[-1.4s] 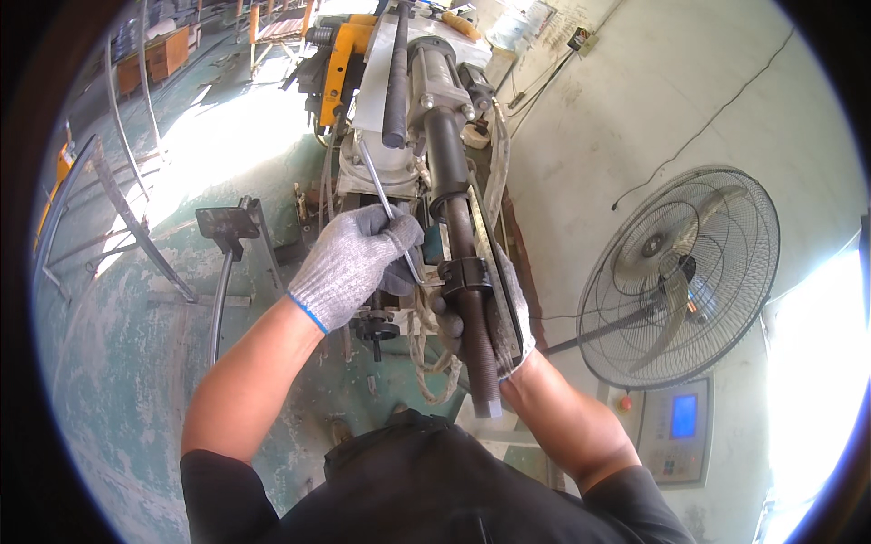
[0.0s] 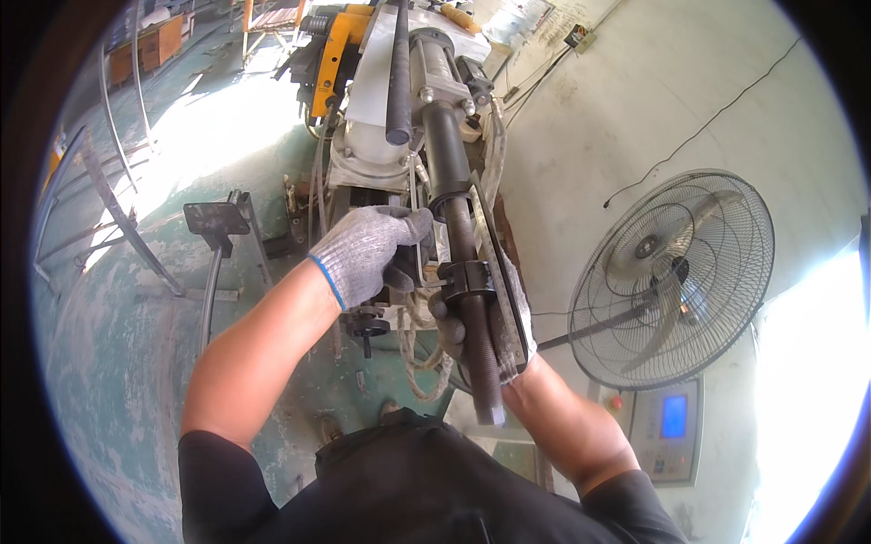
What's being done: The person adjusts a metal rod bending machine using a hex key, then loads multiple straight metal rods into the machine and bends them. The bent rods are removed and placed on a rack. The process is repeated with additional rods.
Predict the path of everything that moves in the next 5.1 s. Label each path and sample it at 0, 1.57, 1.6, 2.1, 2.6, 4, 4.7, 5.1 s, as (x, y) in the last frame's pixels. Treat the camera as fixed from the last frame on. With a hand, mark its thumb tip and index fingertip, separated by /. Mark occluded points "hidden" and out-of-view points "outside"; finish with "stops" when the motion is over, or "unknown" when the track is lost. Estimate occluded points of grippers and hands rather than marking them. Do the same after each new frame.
long silver hex key: (415, 224) hidden hidden (397, 221) (403, 215) (370, 296) (364, 294) (362, 293)
left hand: (431, 213)/(430, 235) (433, 222)/(419, 222) (432, 223)/(420, 223) (408, 145)/(401, 154) (420, 129)/(418, 145) (321, 222)/(334, 230) (387, 261)/(407, 276) (401, 259)/(395, 293)
right hand: (495, 250)/(453, 271) (485, 233)/(447, 251) (485, 232)/(447, 251) (482, 241)/(440, 268) (516, 243)/(449, 266) (494, 222)/(457, 239) (499, 241)/(443, 250) (493, 239)/(454, 250)

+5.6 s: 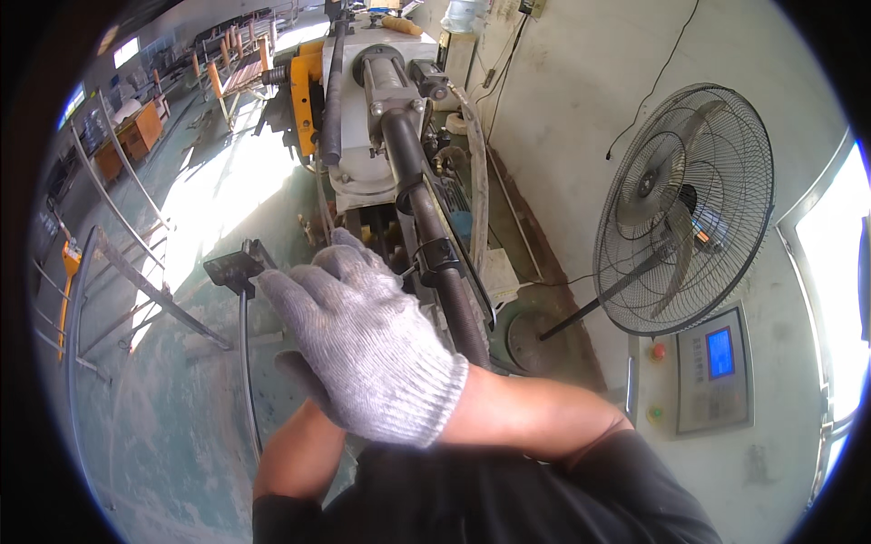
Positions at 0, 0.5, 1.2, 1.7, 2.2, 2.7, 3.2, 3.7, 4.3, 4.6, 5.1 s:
long silver hex key: hidden hidden hidden (350, 314) (273, 330) (290, 268) (389, 257) (338, 287) (357, 316) (363, 326) (431, 480)
left hand: (331, 259)/(361, 272) (325, 257)/(356, 271) (331, 286)/(368, 299) (340, 272)/(365, 296) (287, 290)/(299, 305) (307, 240)/(318, 258) (383, 252)/(377, 254) (342, 287)/(340, 287) (351, 289)/(346, 287) (368, 326)/(362, 325) (435, 472)/(433, 479)
right hand: (301, 355)/(275, 271) (315, 352)/(292, 321) (360, 398)/(332, 380) (497, 222)/(494, 208) (475, 227)/(417, 251) (493, 279)/(462, 295) (500, 317)/(495, 333) (525, 337)/(522, 345) (498, 329)/(504, 317) (453, 349)/(467, 308) (454, 327)/(440, 321)

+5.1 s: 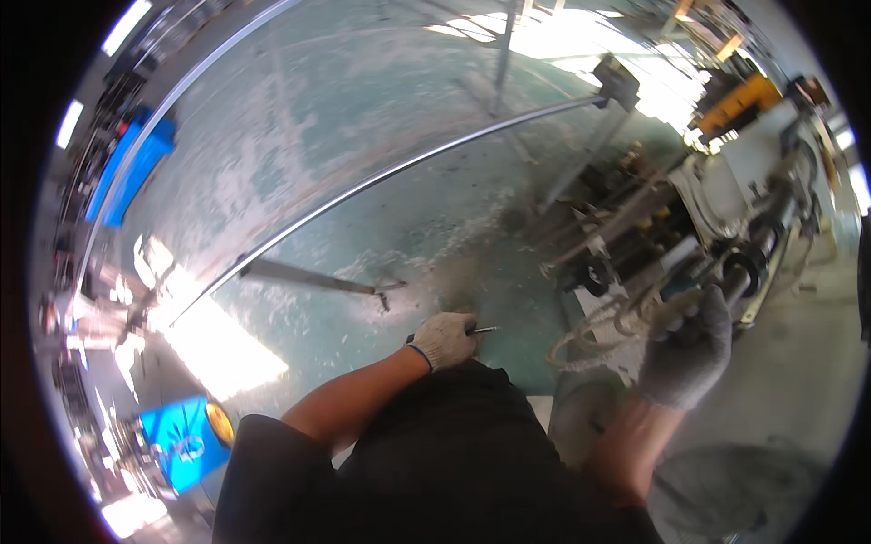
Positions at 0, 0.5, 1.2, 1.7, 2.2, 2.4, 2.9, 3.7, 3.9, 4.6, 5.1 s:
long silver hex key: (471, 332) (347, 413) (214, 380) (170, 305) (210, 207) (242, 179) (313, 158) (525, 52) (581, 42) (659, 34) (686, 32)
left hand: (484, 333)/(470, 334) (351, 411)/(350, 415) (216, 385)/(219, 390) (174, 309)/(174, 315) (210, 210)/(211, 212) (239, 184)/(239, 188) (309, 164)/(304, 163) (545, 51)/(541, 55) (592, 35)/(592, 38) (656, 30)/(655, 34) (683, 31)/(682, 33)
right hand: (716, 294)/(714, 279) (733, 263)/(723, 256) (280, 228)/(295, 231) (281, 249)/(297, 247) (258, 268)/(278, 270) (248, 273)/(270, 277) (225, 286)/(226, 306) (489, 69)/(496, 77) (558, 48)/(556, 57) (669, 40)/(668, 45) (703, 42)/(701, 42)

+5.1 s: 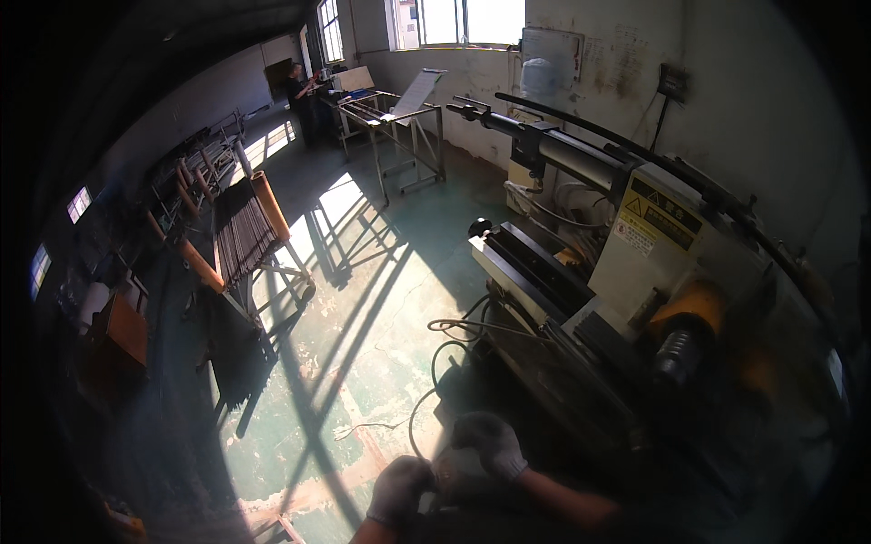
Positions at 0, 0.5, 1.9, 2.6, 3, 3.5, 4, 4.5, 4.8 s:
long silver hex key: (434, 464) (359, 282) (463, 90) (489, 99) (473, 98) (461, 105) (468, 104) (478, 103) (470, 105)
black threaded stop collar: hidden hidden (475, 125) (471, 121) (471, 121) (472, 128) (475, 126) (474, 121) (467, 107)
left hand: (423, 466)/(428, 467) (339, 293)/(341, 291) (463, 96)/(466, 100) (478, 101)/(481, 104) (471, 99)/(473, 98) (471, 107)/(469, 101) stops
right hand: (463, 425)/(458, 426) (380, 259)/(381, 267) (468, 125)/(483, 126) (468, 119)/(481, 126) (473, 120)/(481, 126) (476, 125)/(486, 132) (471, 121)/(489, 130) (470, 116)/(484, 126) (456, 85)/(461, 80)

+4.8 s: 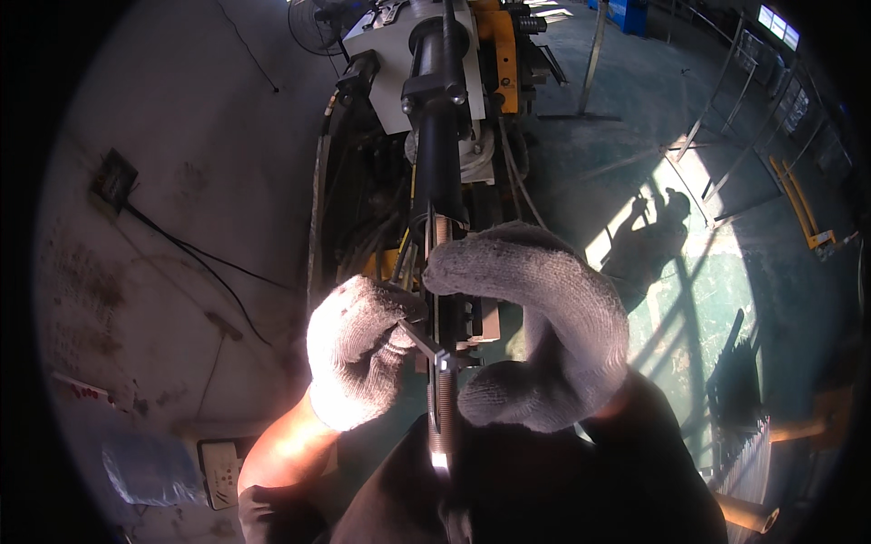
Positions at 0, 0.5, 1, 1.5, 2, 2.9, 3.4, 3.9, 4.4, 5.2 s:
long silver hex key: (419, 341) (446, 309) hidden hidden hidden (379, 243) (389, 234) (400, 225) (395, 219) (390, 235)
black threaded stop collar: (446, 321) (446, 321) (432, 322) (423, 323) (413, 317) (404, 350) (408, 352) (403, 363) (409, 351) (406, 352)
left hand: (419, 327)/(420, 317) (438, 323)/(436, 299) (484, 281)/(498, 203) (412, 136)/(449, 107) (429, 111)/(435, 102) (402, 156)/(394, 185) (409, 179)/(399, 198) (400, 205)/(391, 226) (403, 230)/(385, 241) (396, 269)/(388, 278)
right hand: (446, 375)/(456, 268) (471, 305)/(470, 268) (449, 231)/(431, 234) (447, 229)/(394, 267) (430, 238)/(397, 274) (433, 238)/(389, 285) (436, 244)/(397, 289) (432, 366)/(415, 350) (443, 357)/(434, 352) (435, 351)/(414, 347)

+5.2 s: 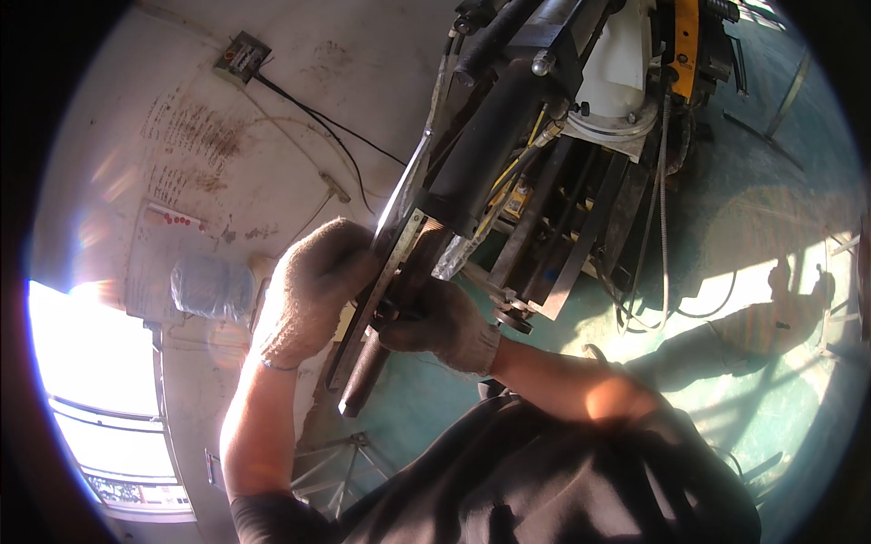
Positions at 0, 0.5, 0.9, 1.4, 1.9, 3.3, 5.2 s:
long silver hex key: (386, 218) (312, 242) (346, 300) (414, 363) (450, 370) (443, 319) (443, 317)
black threaded stop collar: (393, 310) (394, 306) (397, 311) (395, 315) (389, 320) (388, 299) (398, 290)
left hand: (371, 255)/(369, 256) (309, 270)/(315, 278) (348, 322)/(354, 321) (420, 370)/(428, 370) (418, 358)/(436, 362) (408, 307)/(397, 289) (408, 314)/(408, 282)
right hand: (382, 333)/(378, 317) (385, 331)/(383, 308) (396, 342)/(379, 301) (407, 347)/(393, 288) (474, 364)/(466, 362) (449, 324)/(433, 308) (440, 313)/(446, 302)

